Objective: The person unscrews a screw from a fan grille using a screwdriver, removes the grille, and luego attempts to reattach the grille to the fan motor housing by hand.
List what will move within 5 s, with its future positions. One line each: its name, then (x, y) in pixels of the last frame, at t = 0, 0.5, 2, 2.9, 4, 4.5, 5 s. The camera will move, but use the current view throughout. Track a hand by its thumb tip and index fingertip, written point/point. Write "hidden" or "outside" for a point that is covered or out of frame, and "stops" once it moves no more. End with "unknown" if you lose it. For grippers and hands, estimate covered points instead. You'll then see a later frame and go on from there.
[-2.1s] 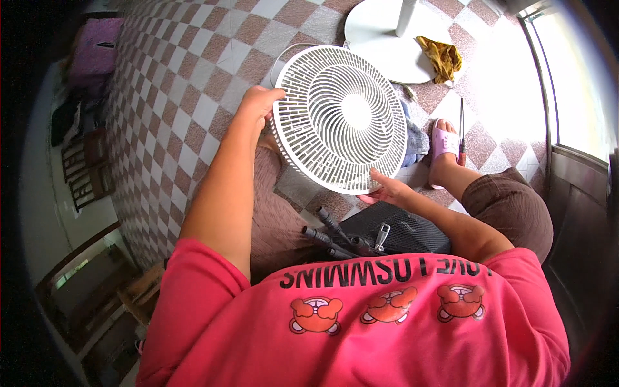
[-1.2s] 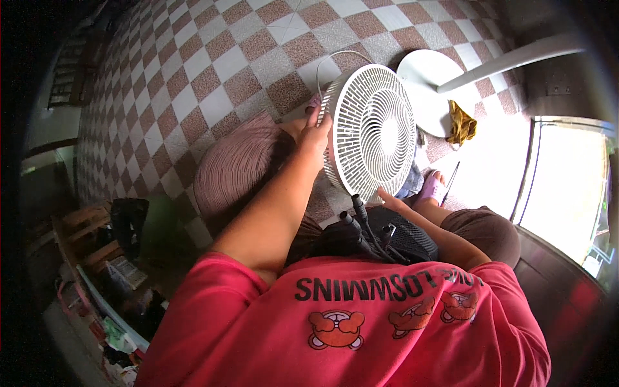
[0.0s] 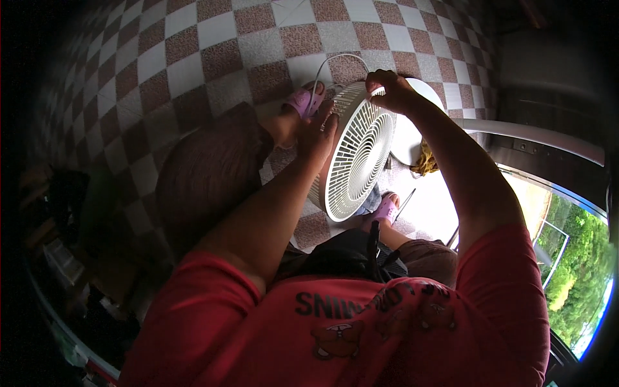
white fan head with round grille: (354, 152) (353, 152) (352, 154) (373, 167) (379, 177) stops
left hand: (337, 119)/(333, 100) (329, 110)/(324, 110) (329, 109)/(315, 123) (381, 124)/(353, 118) (397, 158)/(405, 131) (396, 154)/(401, 128) (393, 154)/(403, 126)
right hand: (372, 99)/(370, 90) (366, 100)/(367, 95) (340, 190)/(345, 174) (369, 209)/(386, 202) (401, 187)/(395, 167) (400, 187)/(398, 179) (401, 186)/(389, 169)

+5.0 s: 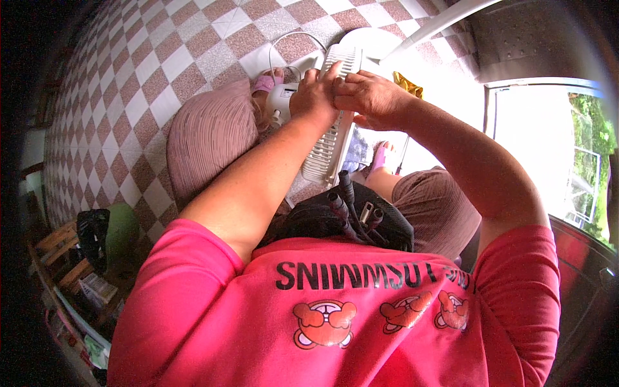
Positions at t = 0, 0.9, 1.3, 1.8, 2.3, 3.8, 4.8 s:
left hand: (340, 91)/(338, 62) (335, 92)/(335, 65) (339, 80)/(337, 63) (332, 78)/(333, 61) (329, 80)/(329, 64) (329, 78)/(318, 61) (315, 75)/(311, 68)
right hand: (357, 116)/(330, 101) (349, 116)/(333, 101) (358, 122)/(339, 107) (347, 135)/(340, 124) (341, 132)/(330, 122) (330, 145)/(322, 139) (339, 125)/(327, 109)

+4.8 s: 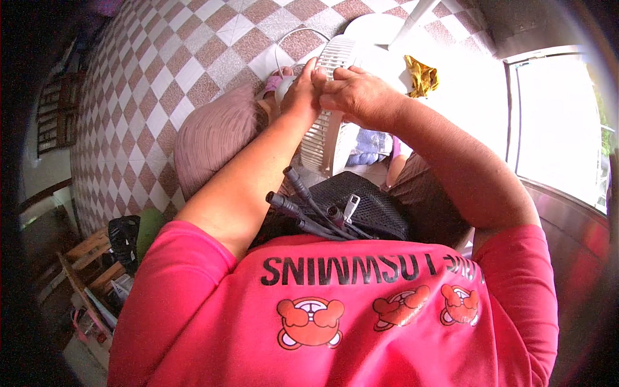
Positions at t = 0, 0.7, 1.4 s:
white fan head with round grille: (328, 108) (336, 106) (344, 106)
left hand: (317, 70)/(313, 63) (321, 70)/(310, 64) (335, 82)/(326, 83)
right hand: (343, 117)/(328, 103) (341, 132)/(360, 100) (359, 119)/(369, 108)

